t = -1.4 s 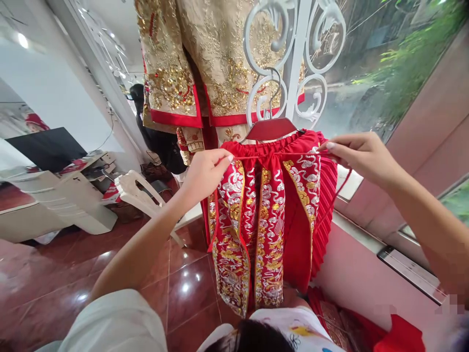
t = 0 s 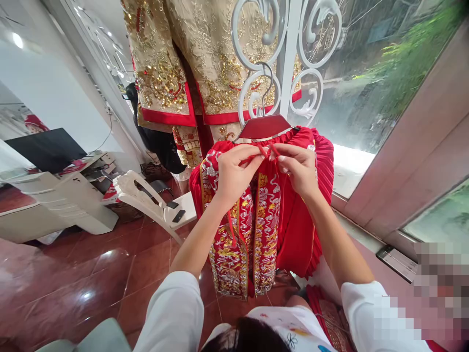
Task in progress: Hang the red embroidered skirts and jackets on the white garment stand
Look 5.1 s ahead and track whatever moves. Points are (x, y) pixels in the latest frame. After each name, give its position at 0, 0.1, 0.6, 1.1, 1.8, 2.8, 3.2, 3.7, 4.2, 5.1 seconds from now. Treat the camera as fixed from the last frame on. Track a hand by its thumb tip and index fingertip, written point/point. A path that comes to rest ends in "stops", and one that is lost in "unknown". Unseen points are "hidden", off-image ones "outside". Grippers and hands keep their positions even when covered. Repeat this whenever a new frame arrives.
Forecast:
red pleated embroidered skirt: (264, 207) (264, 207) (264, 204) (263, 201) (263, 203) (264, 201) (267, 198) (263, 198) (264, 193) (262, 200)
left hand: (262, 154)/(268, 152) (264, 155)/(272, 156) (262, 161)/(263, 148) (259, 154)/(263, 163) (275, 160)/(270, 170) (257, 154)/(260, 165) (250, 144)/(246, 159) (265, 155)/(262, 169) (266, 161)/(268, 168) (242, 157)/(245, 157)
right hand: (279, 153)/(269, 148) (268, 157)/(261, 152) (275, 148)/(270, 152) (279, 152)/(275, 144) (262, 136)/(263, 136) (285, 146)/(278, 152) (291, 135)/(289, 148) (269, 153)/(254, 145) (275, 152)/(269, 166) (276, 157)/(272, 155)

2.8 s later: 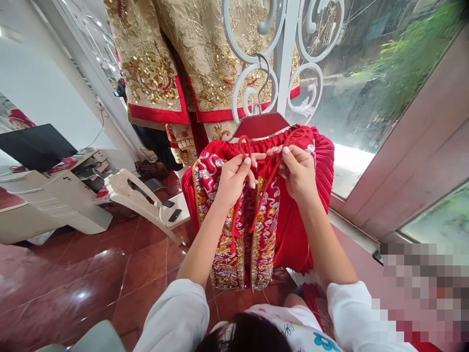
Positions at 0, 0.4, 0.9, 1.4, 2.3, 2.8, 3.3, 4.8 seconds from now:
left hand: (253, 155)/(256, 167) (244, 145)/(240, 161) (261, 156)/(257, 171) (262, 163)/(265, 169) (237, 158)/(240, 158) (236, 168)/(237, 165) (233, 145)/(234, 161) (249, 172)/(251, 158)
right hand: (283, 146)/(275, 153) (290, 135)/(287, 149) (265, 154)/(249, 146) (271, 153)/(266, 168) (273, 158)/(269, 156) (295, 157)/(295, 161) (297, 144)/(300, 155) (277, 192)/(283, 196)

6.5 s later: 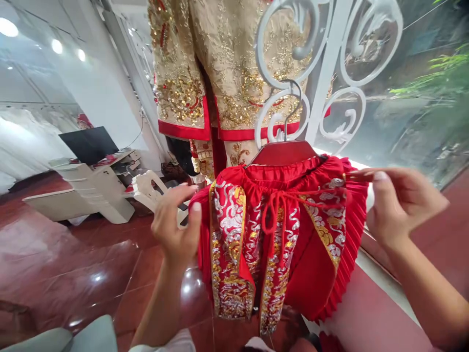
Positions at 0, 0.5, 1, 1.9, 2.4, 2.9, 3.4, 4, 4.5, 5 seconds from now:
red pleated embroidered skirt: (277, 240) (276, 245) (280, 245) (280, 246) (279, 237) (274, 244) (271, 241) (282, 249) (273, 235) (273, 234)
left hand: (203, 206)/(199, 190) (203, 202)/(204, 203) (220, 239)/(219, 225) unknown
right hand: (371, 176)/(360, 176) (251, 182)/(261, 193) (245, 200)/(267, 204) (249, 189)/(272, 196) (311, 188)/(307, 181) (353, 206)/(346, 213) (325, 258)/(331, 258) outside (456, 165)/(412, 170) unknown

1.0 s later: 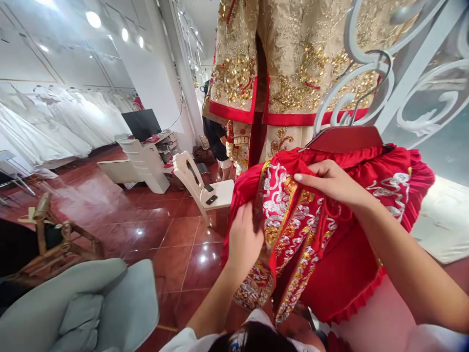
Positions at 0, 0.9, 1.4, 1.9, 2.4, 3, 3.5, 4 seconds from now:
red pleated embroidered skirt: (319, 233) (322, 232) (316, 226) (309, 232) (305, 228) (321, 236) (308, 224) (308, 222)
right hand: (294, 181)/(314, 189) (304, 169)/(322, 182) (373, 179)/(366, 172) (423, 208)/(406, 216) (369, 256)/(374, 259) unknown

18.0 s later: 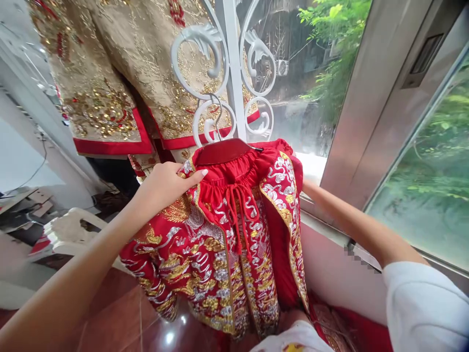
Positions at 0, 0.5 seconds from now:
red embroidered jacket: (202, 249) (175, 266)
left hand: (200, 177)/(181, 185) (186, 174)/(157, 183)

